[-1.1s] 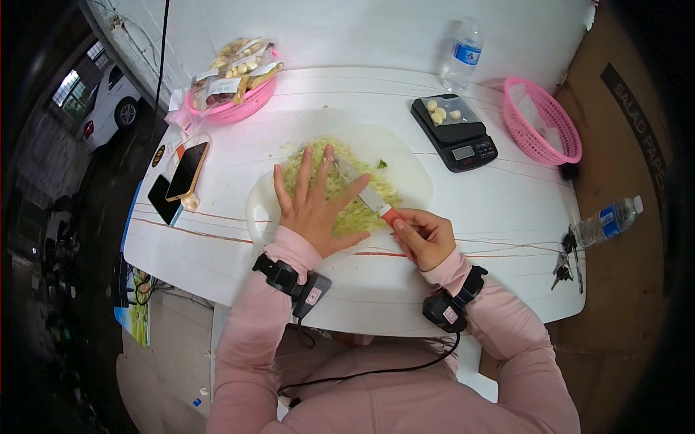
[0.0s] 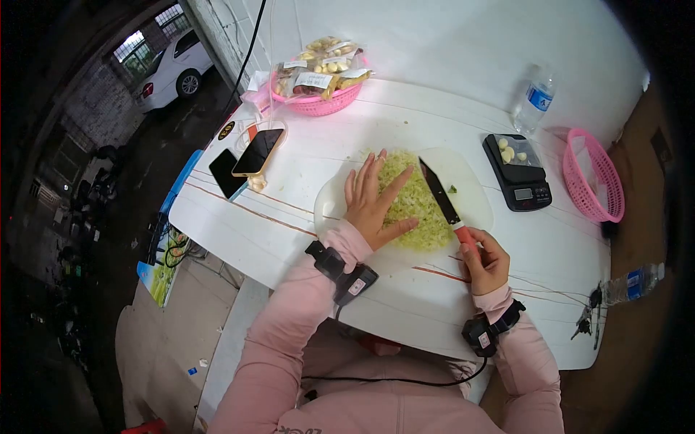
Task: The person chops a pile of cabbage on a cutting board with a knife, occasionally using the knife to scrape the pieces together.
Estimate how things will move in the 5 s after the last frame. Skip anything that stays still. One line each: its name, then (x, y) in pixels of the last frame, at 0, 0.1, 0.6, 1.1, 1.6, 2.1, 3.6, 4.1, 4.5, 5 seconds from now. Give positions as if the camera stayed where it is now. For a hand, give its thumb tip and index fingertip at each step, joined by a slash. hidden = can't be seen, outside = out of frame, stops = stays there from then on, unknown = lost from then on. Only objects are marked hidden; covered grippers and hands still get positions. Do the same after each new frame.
red-handled knife: (448, 213) (444, 213) (457, 210) (446, 217) (450, 218) (448, 218) (451, 222) (468, 210) (469, 209) (445, 227)
pile of chopped cabbage: (413, 202) (411, 202) (417, 203) (419, 202) (419, 202) (419, 202) (419, 202) (426, 204) (427, 204) (421, 205)
left hand: (416, 223)/(407, 169) (416, 223)/(407, 166) (413, 217)/(404, 161) (432, 264)/(454, 211) (431, 269)/(461, 220) (431, 260)/(452, 214) (416, 218)/(405, 169) (400, 202)/(396, 154) (336, 173)/(391, 154) (323, 171)/(374, 142)
right hand: (461, 249)/(461, 232) (460, 249)/(461, 231) (469, 248)/(472, 227) (462, 253)/(468, 230) (462, 252)/(466, 229) (460, 254)/(464, 230) (467, 256)/(468, 237) (478, 251)/(486, 232) (481, 244)/(485, 230) (466, 257)/(468, 241)

